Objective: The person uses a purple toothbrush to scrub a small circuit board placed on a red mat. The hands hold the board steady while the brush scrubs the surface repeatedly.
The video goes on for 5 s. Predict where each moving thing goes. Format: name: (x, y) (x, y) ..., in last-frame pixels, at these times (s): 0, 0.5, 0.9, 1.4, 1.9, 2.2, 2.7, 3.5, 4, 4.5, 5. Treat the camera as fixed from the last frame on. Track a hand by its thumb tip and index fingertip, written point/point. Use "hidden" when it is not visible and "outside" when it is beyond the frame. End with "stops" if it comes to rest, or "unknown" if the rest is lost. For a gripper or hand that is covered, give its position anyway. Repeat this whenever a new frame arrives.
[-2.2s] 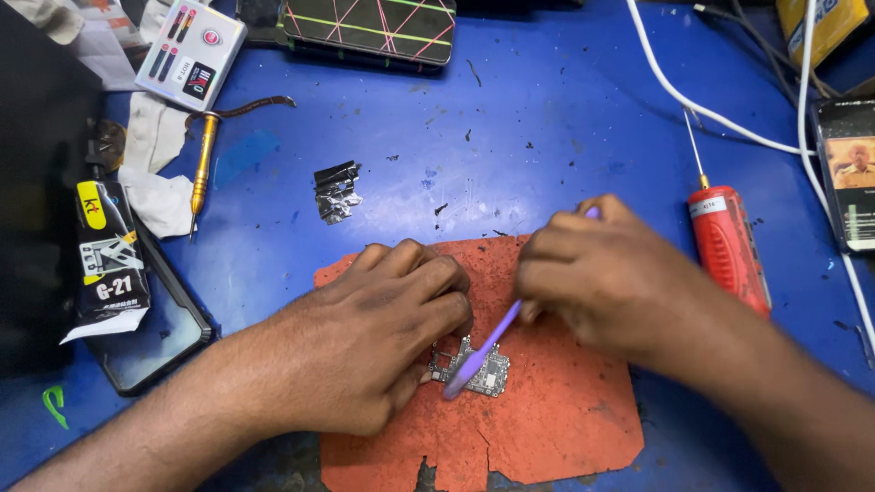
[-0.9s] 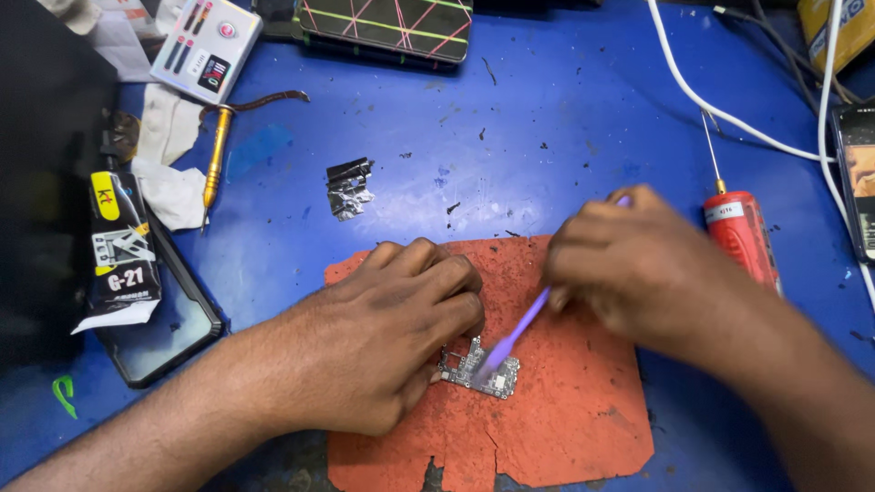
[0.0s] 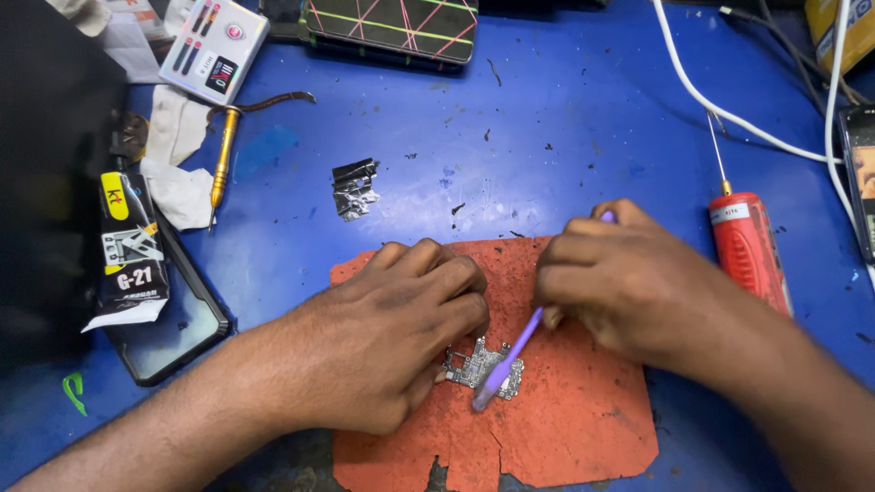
purple toothbrush: (530, 327) (547, 295) (522, 319) (537, 303) (520, 326) (520, 323) (542, 293) (524, 325) (547, 301) (552, 311) (545, 320)
right hand: (582, 299)/(564, 303) (568, 289)/(553, 284) (575, 301)/(556, 302) (562, 296)/(559, 299) (564, 304)/(554, 308) (565, 303)/(551, 304) (562, 294)/(565, 291) (571, 304)/(553, 308) (582, 294)/(567, 289) (581, 308)/(563, 307) (604, 311)/(590, 312)

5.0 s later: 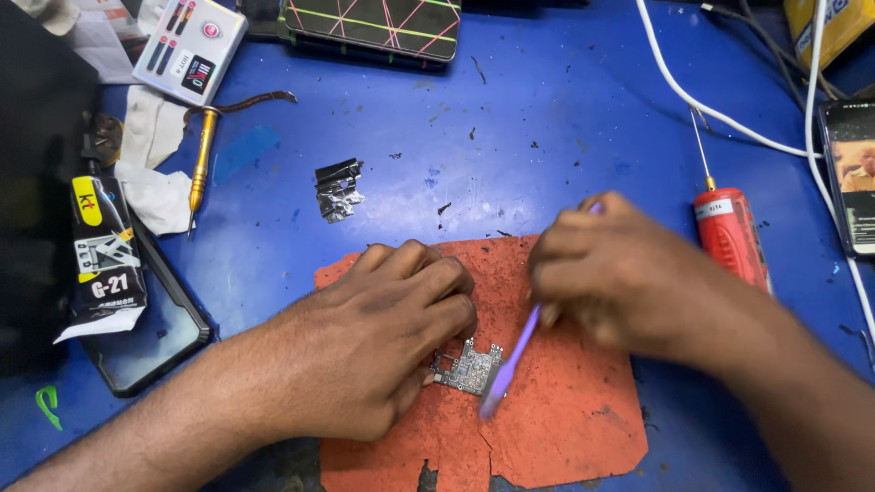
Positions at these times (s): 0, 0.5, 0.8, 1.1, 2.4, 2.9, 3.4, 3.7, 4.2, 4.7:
purple toothbrush: (532, 320) (545, 298) (537, 310) (539, 295) (532, 288) (501, 327) (525, 295) (523, 296) (527, 298) (504, 334)
right hand: (590, 309)/(576, 311) (558, 299)/(564, 293) (554, 302)/(553, 300) (552, 302)/(555, 294) (554, 285)/(548, 290) (554, 304)/(541, 311) (562, 283)/(550, 289) (562, 283)/(549, 291) (555, 294)/(545, 300) (550, 310)/(536, 318)

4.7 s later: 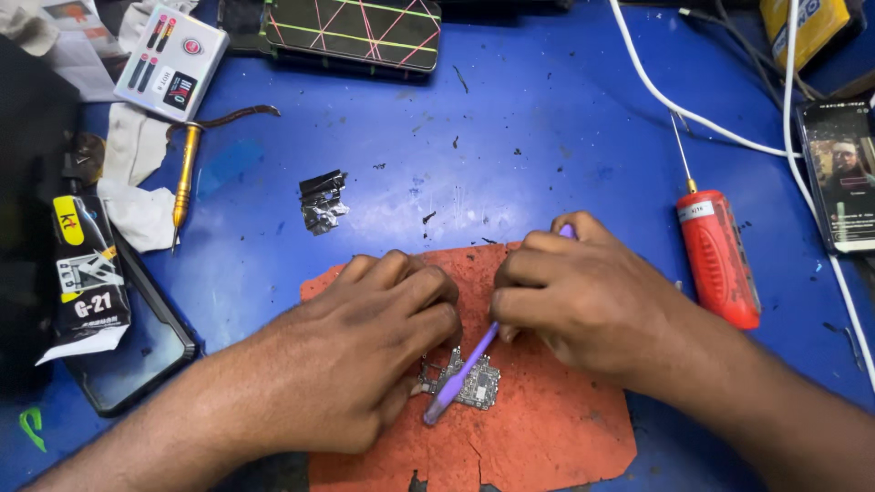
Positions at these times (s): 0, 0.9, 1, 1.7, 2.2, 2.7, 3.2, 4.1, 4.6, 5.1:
purple toothbrush: (488, 336) (498, 315) (496, 325) (507, 322) (500, 328) (526, 300) (503, 332) (521, 305) (510, 324) (516, 301)
left hand: (390, 385)/(437, 342) (387, 384)/(435, 344) (399, 380)/(441, 337) (391, 381)/(436, 342) (390, 385)/(440, 338) (404, 380)/(447, 338) (397, 380)/(450, 334) (410, 380)/(450, 337) (402, 376)/(448, 336) (391, 382)/(441, 336)
right hand: (533, 311)/(519, 319) (549, 303)/(525, 304) (538, 307)/(526, 311) (529, 323)/(528, 321) (547, 308)/(527, 308) (543, 303)/(537, 298) (548, 310)/(537, 312) (555, 303)/(534, 300) (547, 317)/(538, 319) (558, 292)/(538, 292)

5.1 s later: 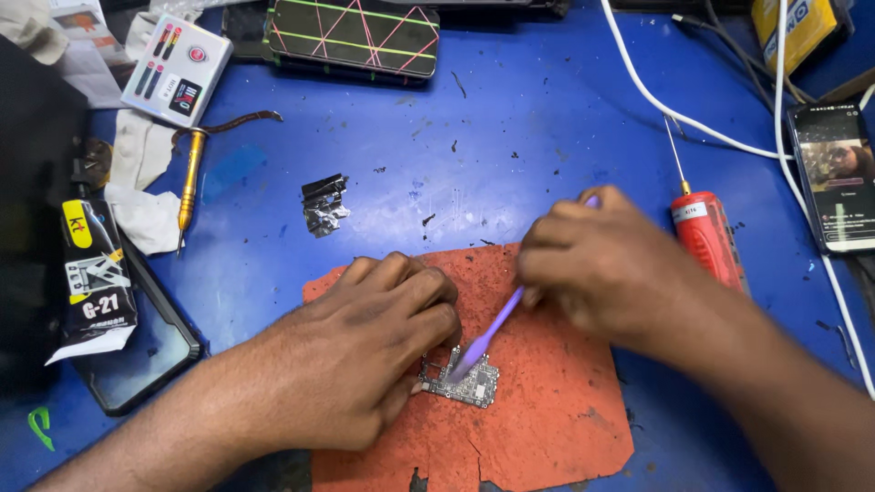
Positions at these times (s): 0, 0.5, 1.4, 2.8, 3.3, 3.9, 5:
purple toothbrush: (513, 302) (501, 322) (487, 330) (504, 305) (488, 324) (495, 329) (519, 310)
right hand: (554, 293)/(534, 293) (538, 309)/(524, 314) (534, 308)/(520, 313) (535, 299)/(521, 301) (540, 305)/(524, 305) (548, 311)/(532, 311) (550, 310)/(534, 315)

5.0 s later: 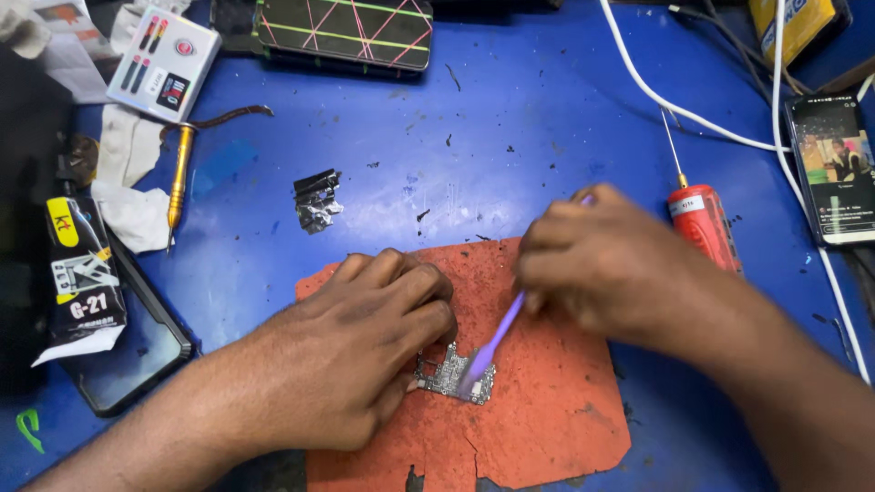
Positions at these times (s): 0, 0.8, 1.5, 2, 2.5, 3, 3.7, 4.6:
purple toothbrush: (515, 306) (494, 311) (485, 330) (507, 296) (481, 327) (510, 295) (517, 294) (518, 308)
right hand: (547, 306)/(531, 311) (541, 295)/(517, 301) (524, 308)/(505, 314) (528, 302)/(523, 297) (538, 308)/(519, 312) (536, 296)/(528, 297) (548, 294)/(525, 292) (539, 306)/(528, 300)

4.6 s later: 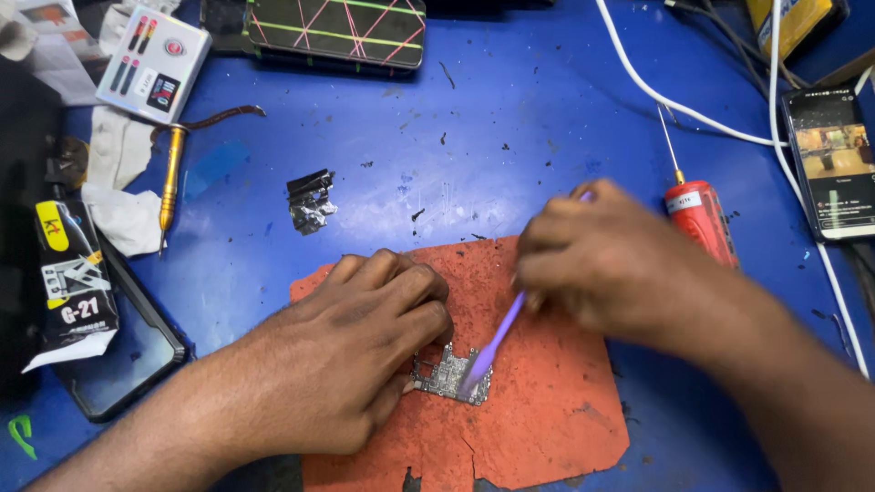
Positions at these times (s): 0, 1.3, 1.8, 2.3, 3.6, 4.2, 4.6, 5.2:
purple toothbrush: (515, 306) (506, 309) (496, 308) (507, 301) (501, 310) (494, 325) (520, 299) (515, 316)
right hand: (536, 303)/(525, 297) (524, 309)/(510, 311) (541, 287)/(519, 296) (541, 295)/(518, 299) (537, 308)/(506, 302) (532, 319)/(513, 311) (539, 300)/(523, 300) (549, 300)/(522, 310)

